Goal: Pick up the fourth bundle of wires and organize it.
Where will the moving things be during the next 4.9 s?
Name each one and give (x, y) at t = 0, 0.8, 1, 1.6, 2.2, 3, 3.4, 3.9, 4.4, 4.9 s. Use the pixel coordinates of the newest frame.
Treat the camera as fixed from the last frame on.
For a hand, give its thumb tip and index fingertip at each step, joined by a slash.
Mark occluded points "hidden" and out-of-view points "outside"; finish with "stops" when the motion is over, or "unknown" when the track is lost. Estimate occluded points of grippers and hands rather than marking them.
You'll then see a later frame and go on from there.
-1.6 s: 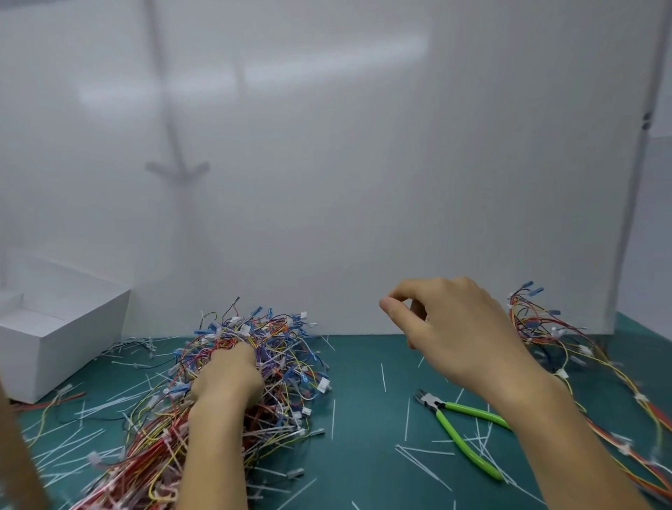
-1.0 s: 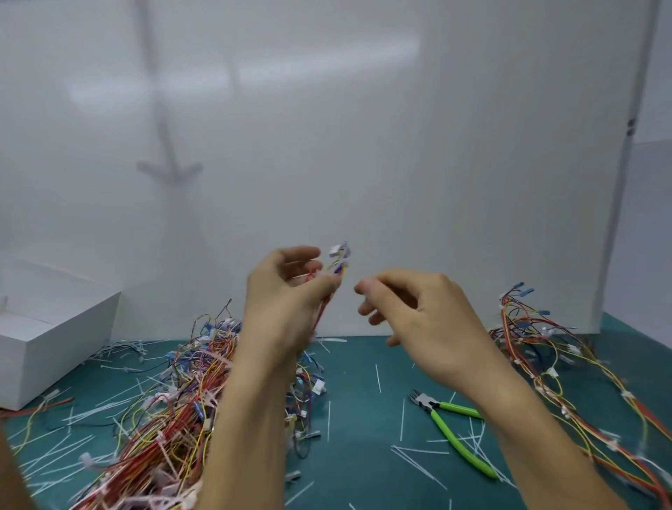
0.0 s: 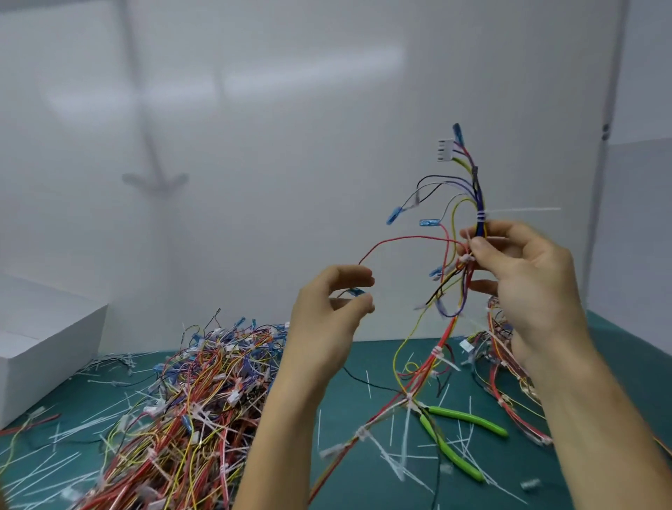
multicolored wire harness with blue and white connectors: (452, 321) (396, 332) (389, 334) (380, 331) (394, 337) (401, 368) (357, 335) (430, 304) (460, 288) (422, 296)
left hand: (367, 297)/(374, 274) (376, 301)/(369, 281) (378, 298)/(367, 281) (372, 285)/(364, 267) (380, 285)/(388, 268) (385, 405)/(382, 405) (356, 311)/(358, 314) (370, 305)/(380, 297) (389, 394)/(383, 400) (345, 328)/(354, 335)
right hand: (473, 236)/(462, 229) (414, 263)/(401, 254) (409, 262)/(398, 257) (377, 283)/(365, 257) (383, 285)/(380, 239) (384, 311)/(400, 283) (360, 320)/(376, 349) (429, 282)/(415, 272) (470, 265)/(452, 246) (427, 279)/(408, 281)

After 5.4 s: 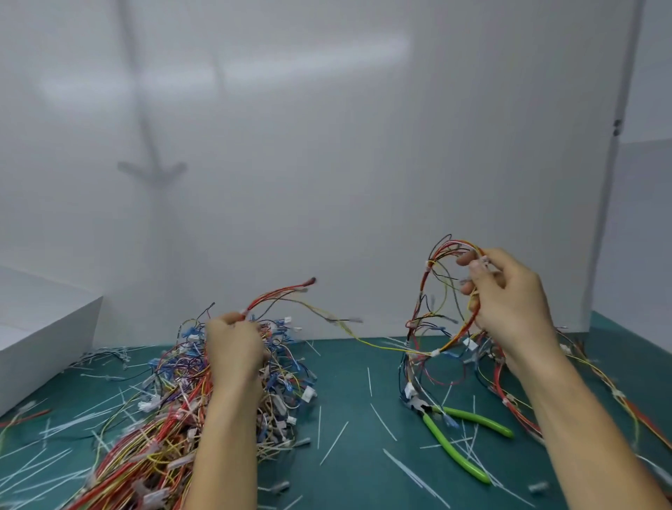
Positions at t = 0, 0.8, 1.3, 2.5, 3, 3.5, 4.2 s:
multicolored wire harness with blue and white connectors: (452, 294) (417, 300) (414, 299) (387, 310) (435, 294) (428, 299) (410, 303)
red and yellow wire bundle with red terminal: (244, 321) (247, 319) (269, 339) (294, 334) (233, 358) (271, 382) hidden
left hand: (247, 333)/(244, 313) (252, 304)/(259, 322) (271, 320)/(285, 319) (295, 309)/(298, 290) (222, 355)/(209, 327) (270, 387)/(265, 332) (361, 318)/(385, 308)
right hand: (476, 259)/(457, 260) (447, 262)/(427, 265) (444, 255)/(422, 257) (410, 273)/(387, 274) (465, 255)/(444, 252) (462, 257)/(441, 255) (427, 273)/(408, 255)

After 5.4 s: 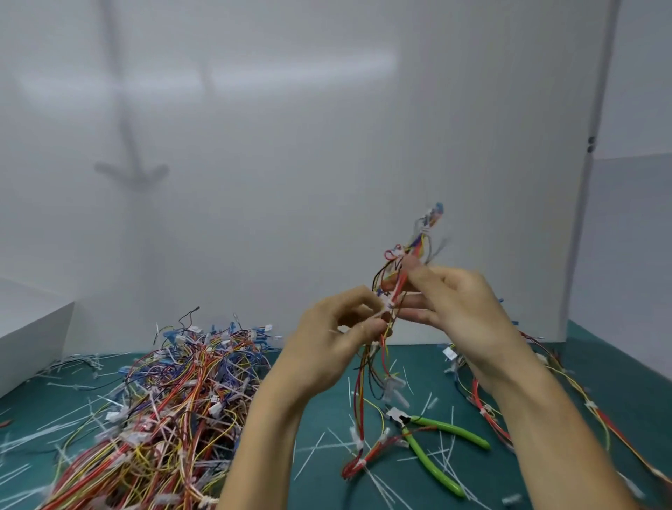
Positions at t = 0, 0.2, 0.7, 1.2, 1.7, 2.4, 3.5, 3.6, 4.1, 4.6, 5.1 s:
multicolored wire harness with blue and white connectors: (383, 326) (396, 317) (371, 318) (357, 321) (375, 320) (417, 324) (398, 327) (398, 327) (359, 313) (361, 317) (385, 306)
left hand: (382, 323)/(384, 322) (392, 333)/(398, 325) (360, 259)/(360, 264) (352, 260)/(342, 253) (372, 268)/(366, 260) (341, 306)/(349, 309) (403, 340)/(382, 296) (405, 341)/(382, 296) (364, 291)/(344, 259) (358, 272)/(344, 259) (371, 305)/(399, 306)
right hand: (403, 258)/(385, 285) (403, 278)/(392, 276) (368, 296)/(355, 294) (396, 272)/(391, 276) (374, 282)/(366, 287) (429, 261)/(413, 261) (398, 267)/(383, 254) (396, 266)/(383, 252) (389, 289)/(373, 286) (362, 338)/(359, 322) (380, 292)/(386, 275)

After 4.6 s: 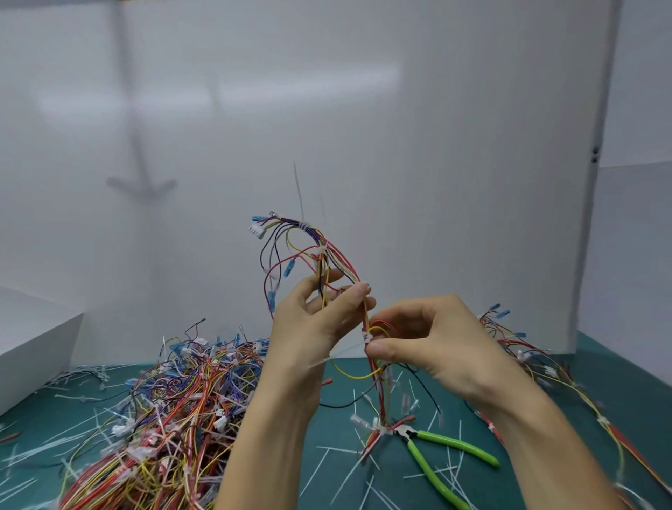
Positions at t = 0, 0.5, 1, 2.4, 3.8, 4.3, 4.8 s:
multicolored wire harness with blue and white connectors: (365, 331) (390, 321) (383, 319) (366, 331) (405, 333) (378, 346) (388, 346)
left hand: (363, 287)/(349, 273) (376, 320)/(404, 321) (378, 311)/(396, 303) (366, 316)/(372, 305) (333, 320)/(335, 336) (376, 306)/(385, 313) (383, 308)/(395, 313)
right hand: (367, 353)/(364, 336) (385, 306)/(390, 290) (406, 274)/(381, 291) (371, 311)/(359, 318) (411, 289)/(412, 279) (375, 312)/(363, 295) (393, 330)/(377, 320)

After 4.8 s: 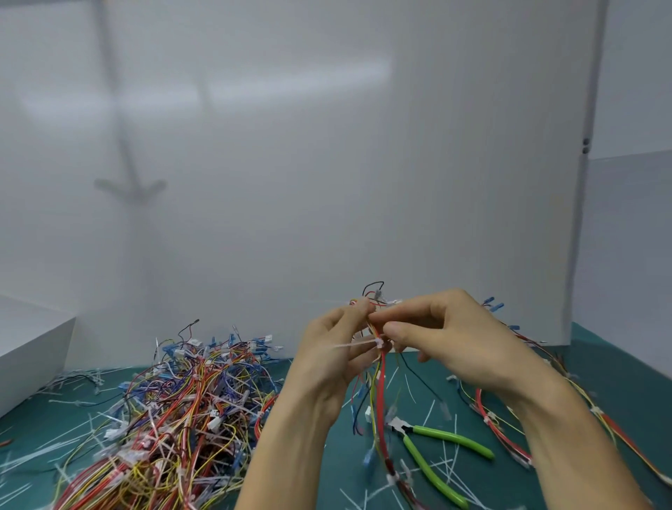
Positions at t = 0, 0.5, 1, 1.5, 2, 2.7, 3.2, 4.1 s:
multicolored wire harness with blue and white connectors: (379, 342) (396, 318) (419, 349) (437, 318) (439, 320) (440, 318) (426, 317) (340, 311)
left hand: (374, 304)/(386, 309) (396, 355)/(402, 353) (400, 424)/(414, 420) (299, 300)/(317, 278) (330, 309)/(357, 303) (316, 280)/(329, 291) (413, 390)/(410, 373) (322, 288)/(318, 261)
right hand: (384, 326)/(367, 316) (427, 257)/(395, 292) (375, 301)/(374, 301) (429, 261)/(413, 247) (435, 259)/(422, 247) (442, 251)/(428, 241) (435, 255)/(419, 239) (370, 384)/(357, 375)

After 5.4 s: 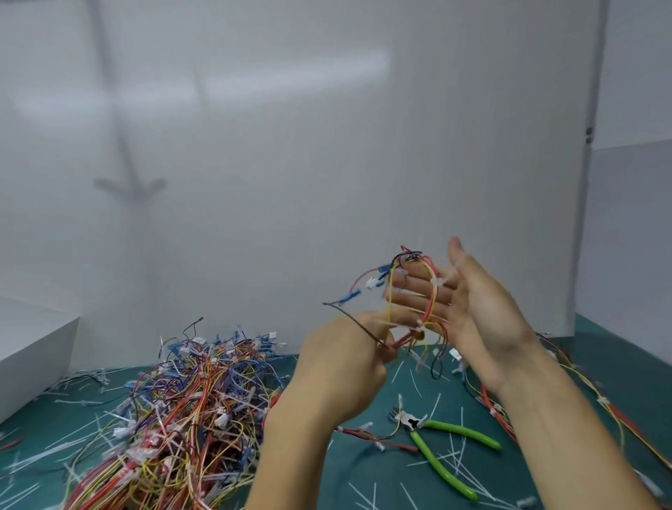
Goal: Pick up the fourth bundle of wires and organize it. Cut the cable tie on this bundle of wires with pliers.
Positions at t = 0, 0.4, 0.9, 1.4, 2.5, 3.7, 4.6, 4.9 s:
multicolored wire harness with blue and white connectors: (420, 310) (426, 314) (386, 330) (375, 341) (351, 355) (368, 345) (366, 343) (362, 343)
green-handled cutting pliers: (437, 442) (437, 442) (437, 442) (437, 442) (423, 287) (398, 304) (411, 311) (418, 307)
left hand: (386, 349)/(425, 331) (313, 359)/(344, 344) (296, 275)/(334, 263) (322, 268)/(332, 263) (334, 286)/(341, 287) (351, 273)/(356, 276) (335, 276)/(342, 277) (325, 276)/(326, 275)
right hand: (443, 241)/(400, 269) (423, 279)/(408, 274) (383, 308)/(364, 309) (389, 285)/(358, 317) (423, 276)/(415, 286) (373, 294)/(383, 325) (389, 267)/(375, 324) (371, 322)/(366, 312)

